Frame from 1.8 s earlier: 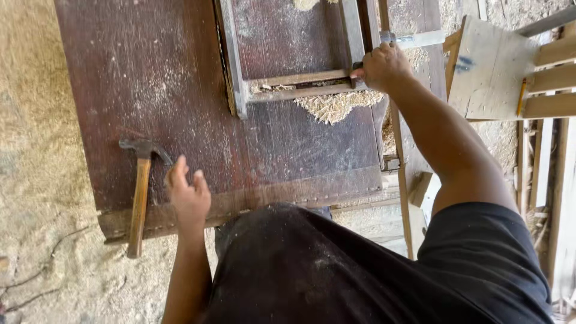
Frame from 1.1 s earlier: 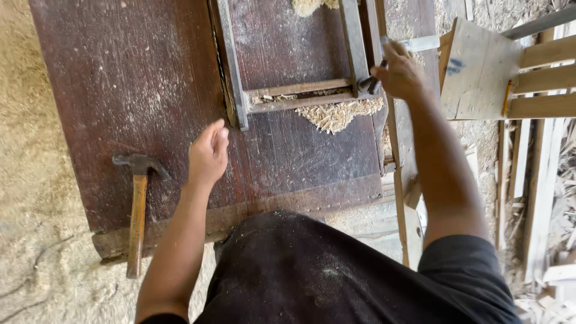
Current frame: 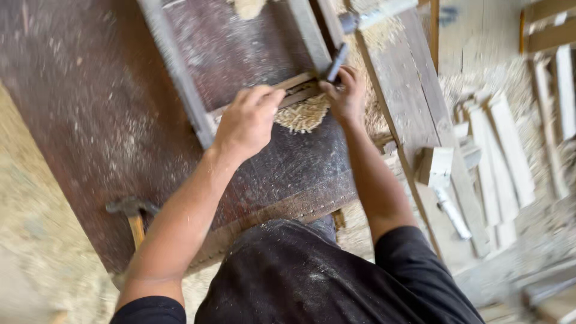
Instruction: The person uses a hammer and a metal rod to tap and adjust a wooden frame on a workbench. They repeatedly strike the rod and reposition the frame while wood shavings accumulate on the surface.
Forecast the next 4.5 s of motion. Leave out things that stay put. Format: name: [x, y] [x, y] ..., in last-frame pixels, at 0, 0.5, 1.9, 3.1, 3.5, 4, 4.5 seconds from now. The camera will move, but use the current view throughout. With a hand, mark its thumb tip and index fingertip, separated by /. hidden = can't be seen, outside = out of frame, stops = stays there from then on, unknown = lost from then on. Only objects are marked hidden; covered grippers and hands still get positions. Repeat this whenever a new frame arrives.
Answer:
metal T-handle screw rod: [334, 66] [300, 91] [307, 84] [278, 76] [294, 66] [317, 89] [301, 75]
left hand: [274, 108]/[283, 88] [301, 89]/[294, 74] [303, 93]/[325, 68] [285, 46]/[278, 59] [298, 69]/[287, 56] [313, 105]/[332, 66] [307, 76]/[294, 67]
right hand: [321, 82]/[331, 68] [298, 91]/[309, 80] [291, 87]/[301, 78] [287, 90]/[296, 76] [289, 88]/[294, 78] [291, 92]/[299, 80] [292, 96]/[303, 83]

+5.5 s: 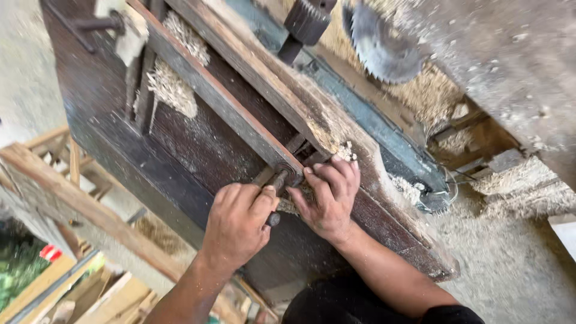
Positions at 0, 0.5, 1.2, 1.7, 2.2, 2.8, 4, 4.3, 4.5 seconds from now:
metal T-handle screw rod: [274, 196] [277, 205] [272, 208] [278, 207] [265, 206] [256, 222] [279, 220] [283, 218] [283, 214]
left hand: [270, 207]/[271, 192] [279, 214]/[277, 208] [280, 224]/[275, 205] [285, 215]/[274, 192] [257, 211]/[259, 203] [255, 233]/[246, 218] [280, 246]/[283, 232] [284, 247]/[286, 226] [280, 240]/[281, 223]
right hand: [289, 188]/[308, 172] [298, 203]/[318, 191] [291, 204]/[309, 188] [291, 197]/[293, 183] [292, 191]/[302, 170] [288, 206]/[300, 173] [320, 216]/[334, 204] [327, 218]/[339, 207] [323, 217]/[336, 206]

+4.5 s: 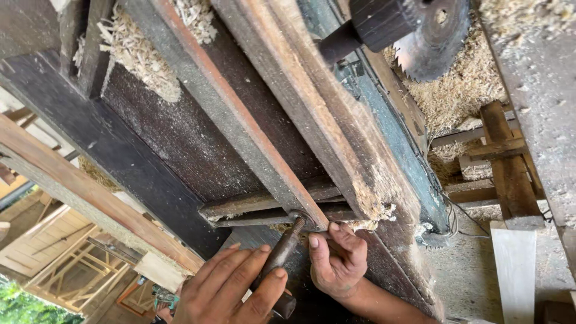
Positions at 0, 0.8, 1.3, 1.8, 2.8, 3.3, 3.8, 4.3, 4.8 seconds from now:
metal T-handle screw rod: [280, 255] [286, 241] [271, 183] [312, 170] [291, 155] [280, 147] [277, 193] [298, 149] [287, 185]
left hand: [274, 290]/[277, 267] [284, 265]/[283, 247] [282, 194]/[258, 177] [308, 161]/[302, 126] [304, 200]/[270, 170] [290, 161]/[263, 129] [266, 207]/[303, 179] [309, 166]/[282, 137] [292, 196]/[281, 173]
right hand: [315, 239]/[334, 233] [297, 195]/[305, 183] [286, 150]/[320, 140] [285, 151]/[324, 140] [283, 175]/[299, 148] [284, 162]/[282, 150] [290, 159]/[291, 143] [292, 158]/[320, 133] [293, 160]/[341, 160]

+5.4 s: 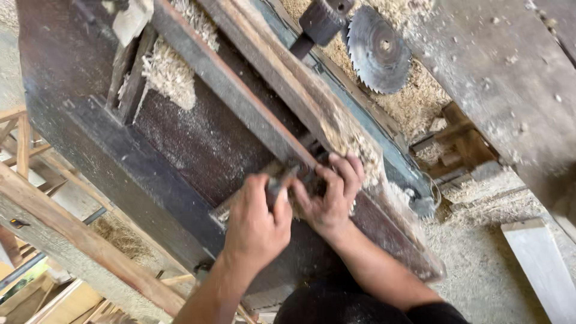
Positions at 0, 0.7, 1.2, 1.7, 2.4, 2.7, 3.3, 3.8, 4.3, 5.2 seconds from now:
claw hammer with wooden handle: [239, 308] hidden hidden hidden hidden hidden [223, 296] [220, 312] [267, 205] [267, 179]
metal T-handle screw rod: [278, 184] [276, 221] [277, 216] [284, 198] [278, 199] [286, 177] [303, 166] [303, 141] [314, 145] [320, 126]
left hand: [285, 193]/[272, 181] [280, 241]/[266, 225] [284, 238]/[272, 221] [285, 222]/[277, 218] [263, 204]/[248, 179] [290, 188]/[275, 140] [181, 256]/[154, 268] [180, 295]/[194, 271] [279, 206]/[252, 180] [288, 185]/[262, 151]
right hand: [292, 181]/[318, 170] [293, 213]/[309, 204] [291, 212]/[306, 200] [292, 208]/[304, 196] [292, 205]/[343, 180] [294, 200]/[344, 175] [305, 168]/[315, 145] [296, 146]/[290, 126] [295, 149]/[286, 131] [307, 127]/[301, 115]

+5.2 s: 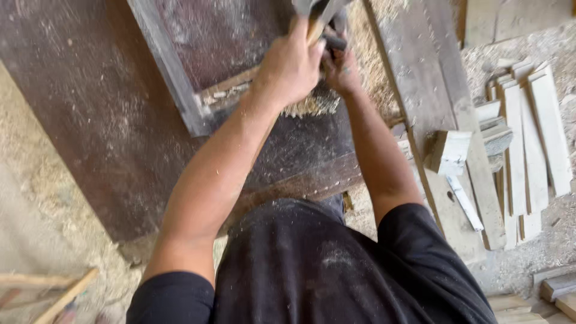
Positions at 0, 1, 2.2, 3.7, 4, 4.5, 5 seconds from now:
claw hammer with wooden handle: [311, 34] [269, 142] stops
metal T-handle screw rod: [332, 42] [317, 30] [329, 45] [285, 41] [318, 36] [319, 49] [318, 41]
left hand: [325, 43]/[313, 17] [327, 33]/[309, 24] [343, 47]/[325, 2] [274, 26]/[263, 8] [310, 55]/[293, 0] [312, 55]/[356, 1] [317, 32]/outside
right hand: [319, 44]/[320, 32] [301, 48]/[315, 27] [303, 44]/[312, 30] [299, 57]/[312, 31] [307, 53]/[314, 33] [302, 59]/[316, 27] [302, 55]/[308, 38]

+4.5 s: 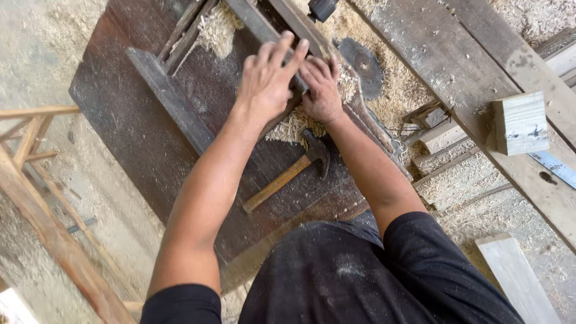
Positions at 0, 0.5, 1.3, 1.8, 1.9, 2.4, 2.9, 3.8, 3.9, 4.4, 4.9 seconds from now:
metal T-handle screw rod: [296, 79] [296, 71] [296, 59] [304, 69] [298, 63] [287, 71] [279, 71] [291, 77] [291, 82] [292, 77] [280, 83]
left hand: [299, 83]/[307, 28] [297, 62]/[271, 33] [293, 83]/[288, 35] [300, 45]/[300, 91] [316, 59]/[297, 60] [272, 81]/[278, 38] [283, 69]/[284, 29] [296, 63]/[277, 14] [299, 77]/[288, 37] [287, 70]/[272, 56] [284, 58]/[274, 57]
right hand: [299, 87]/[297, 57] [297, 84]/[296, 68] [297, 69]/[298, 56] [296, 76]/[300, 68] [299, 77]/[299, 67] [292, 79]/[290, 57] [289, 79]/[292, 63] [292, 86]/[294, 71] stops

